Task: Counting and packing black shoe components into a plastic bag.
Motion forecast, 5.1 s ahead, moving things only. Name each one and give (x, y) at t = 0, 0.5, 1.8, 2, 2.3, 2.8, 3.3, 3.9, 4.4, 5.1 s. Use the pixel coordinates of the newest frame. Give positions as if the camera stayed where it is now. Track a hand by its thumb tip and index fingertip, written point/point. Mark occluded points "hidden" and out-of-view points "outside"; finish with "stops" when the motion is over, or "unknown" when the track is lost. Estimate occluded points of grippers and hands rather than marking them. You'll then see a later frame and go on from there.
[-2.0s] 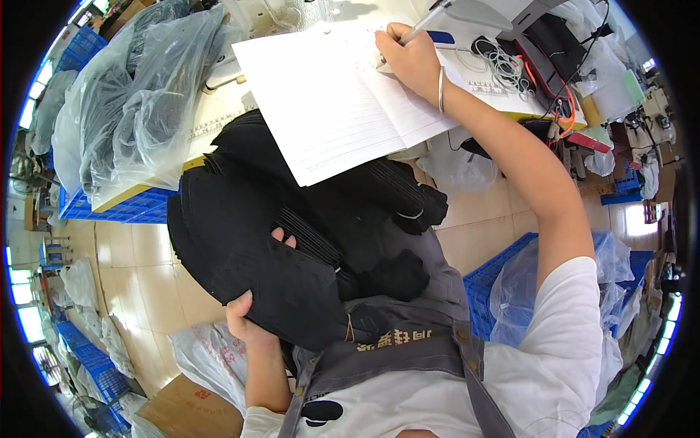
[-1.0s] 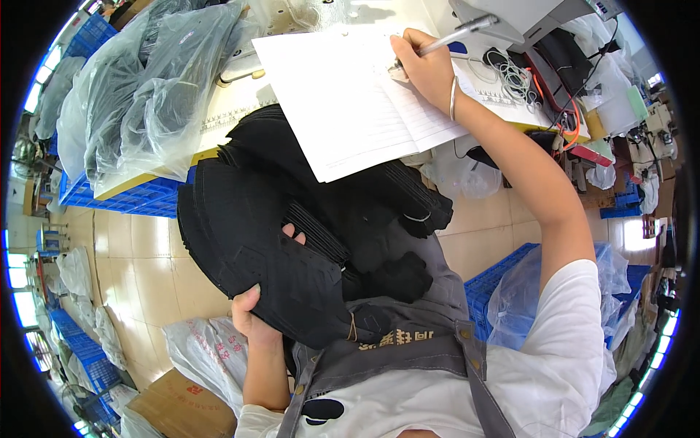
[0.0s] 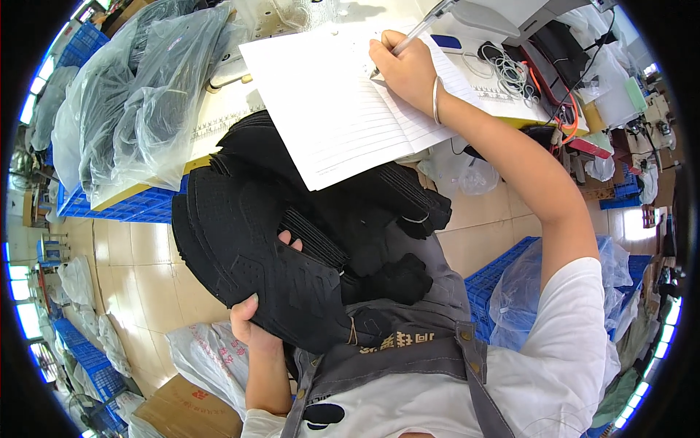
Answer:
clear ballpoint pen: (412, 36) (416, 33) (433, 30) (428, 30) (428, 29) (488, 79) (374, 316) (379, 320) (361, 319) (353, 320)
bundle of black shoe uppers: (254, 256) (253, 257) (255, 257) (254, 256) (254, 258) (255, 252) (272, 250) (283, 247) stops
left hand: (251, 300)/(260, 237) (250, 300)/(259, 236) (251, 300)/(259, 236) (250, 299)/(259, 235) (251, 301)/(259, 235) (270, 290)/(276, 231) (304, 279)/(296, 226) (294, 276)/(299, 231) (306, 275)/(301, 231) (300, 290)/(300, 234)
right hand: (372, 44)/(394, 64) (373, 45)/(393, 65) (391, 41)/(399, 60) (388, 41)/(397, 61) (388, 42)/(399, 60) (449, 51)/(440, 54) (334, 314)/(322, 240) (334, 284)/(323, 208) (322, 293)/(311, 224) (319, 289)/(305, 283)

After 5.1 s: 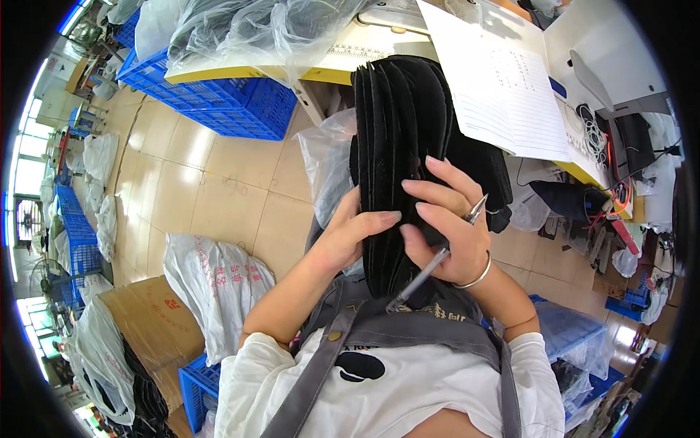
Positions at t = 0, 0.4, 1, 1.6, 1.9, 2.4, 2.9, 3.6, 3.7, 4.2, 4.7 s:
clear ballpoint pen: (436, 260) (432, 248) (422, 250) (397, 234) (552, 179) (559, 95) (564, 75) (545, 72) (544, 71) (571, 82) (502, 244)
bundle of black shoe uppers: (394, 170) (392, 169) (392, 166) (390, 148) (375, 176) (371, 171) (361, 180) (354, 177) (354, 177) (343, 185) (373, 178)
left hand: (390, 217)/(402, 173) (370, 214)/(397, 174) (372, 222)/(393, 177) (390, 234)/(400, 184) (377, 233)/(407, 174) (353, 226)/(395, 166) (344, 225)/(378, 172) (342, 232)/(369, 172) (343, 231)/(370, 173) (342, 167)/(371, 164) (415, 188)/(438, 179)
right hand: (410, 224)/(417, 205) (411, 214)/(411, 197) (388, 222)/(404, 204) (379, 203)/(376, 177) (541, 184)/(521, 131) (553, 68)/(544, 92) (527, 58)/(529, 84) (520, 64)/(528, 84) (519, 64)/(528, 84) (538, 59)/(536, 77) (496, 202)/(517, 180)

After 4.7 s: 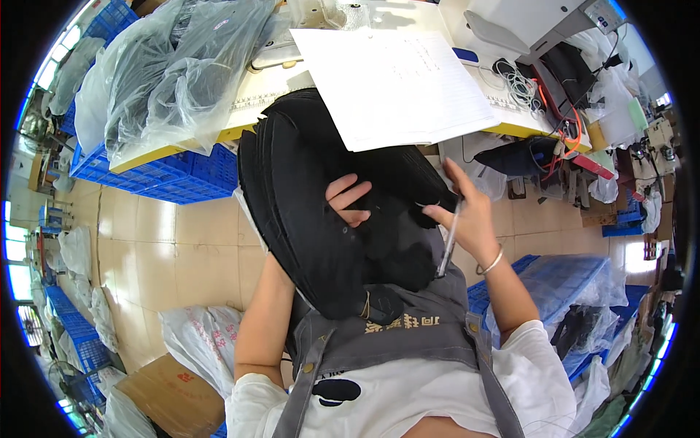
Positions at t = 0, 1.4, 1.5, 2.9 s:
clear ballpoint pen: (451, 234) hidden hidden (431, 291)
bundle of black shoe uppers: (301, 219) (256, 264) (254, 263) (281, 277)
bundle of black shoe uppers: (383, 181) (369, 196) (366, 196) (339, 252)
left hand: (341, 215)/(364, 197) (244, 252)/(269, 225) (244, 252)/(267, 224) (263, 253)/(279, 233)
right hand: (431, 196)/(445, 167) (406, 195)/(403, 174) (403, 204)/(403, 181) (389, 295)/(374, 243)

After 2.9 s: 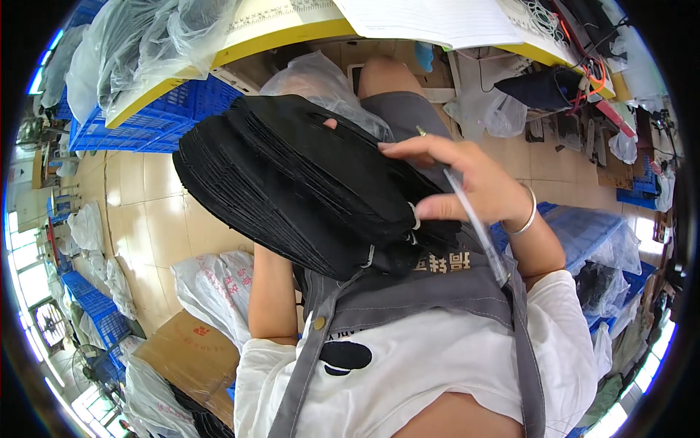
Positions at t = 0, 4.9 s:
clear ballpoint pen: (465, 206) (442, 186)
bundle of black shoe uppers: (355, 164) (310, 127)
right hand: (416, 209)/(397, 148) (405, 163)/(376, 146)

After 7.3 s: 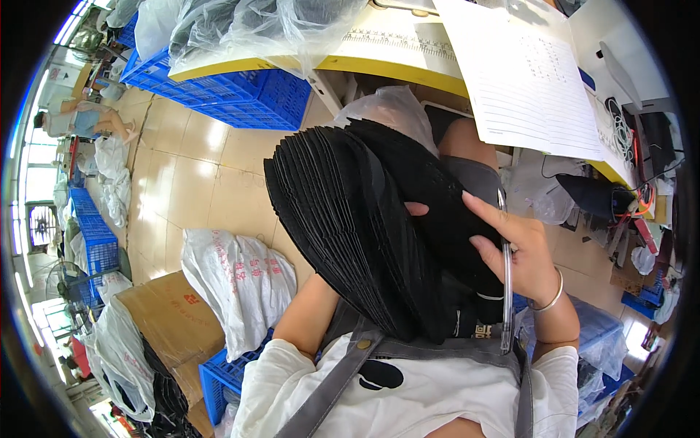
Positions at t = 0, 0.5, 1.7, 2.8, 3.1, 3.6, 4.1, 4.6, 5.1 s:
clear ballpoint pen: (507, 274) (510, 293) (598, 72) (597, 78) (594, 76) (604, 81) (587, 86) (589, 95) (589, 95)
bundle of black shoe uppers: (354, 230) (359, 228) (351, 232) (351, 237) (351, 236) (359, 233) (369, 233) (380, 227) (364, 230)
bundle of black shoe uppers: (437, 203) (454, 195) (428, 205) (428, 209) (428, 209) (428, 204) (430, 204) (433, 201) (445, 203)
right hand: (480, 243)/(469, 199) (464, 286)/(487, 196) (570, 62)/(568, 79) (561, 61)/(568, 82) (559, 61)/(567, 82) (581, 56)/(584, 81) (584, 101)/(598, 101) (454, 270)/(460, 199) (484, 245)/(478, 202)

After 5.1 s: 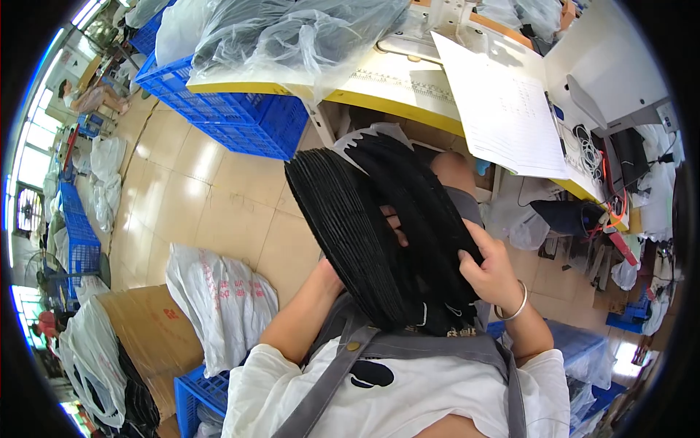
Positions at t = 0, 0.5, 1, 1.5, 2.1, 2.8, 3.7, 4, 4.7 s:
bundle of black shoe uppers: (355, 241) (362, 247) (379, 242) (400, 231) (508, 249) (430, 228) (377, 258) (383, 253) (382, 254)
translucent plastic bag: (372, 137) (372, 137) (372, 137) (372, 137) (374, 185) (341, 195) (394, 167) (370, 152) (330, 146)
left hand: (370, 214)/(394, 208) (366, 215)/(399, 210) (368, 205)/(396, 199) (339, 216)/(359, 212) (412, 222)/(406, 190) (351, 155)/(354, 148) (390, 157)/(377, 158) (341, 146)/(341, 129) (271, 145)/(285, 126)
right hand: (461, 253)/(454, 216) (445, 285)/(426, 258) (426, 197)/(392, 192) (462, 209)/(433, 182) (520, 335)/(514, 291) (499, 246)/(480, 196) (415, 262)/(415, 208) (427, 267)/(426, 211) (426, 267)/(428, 209)

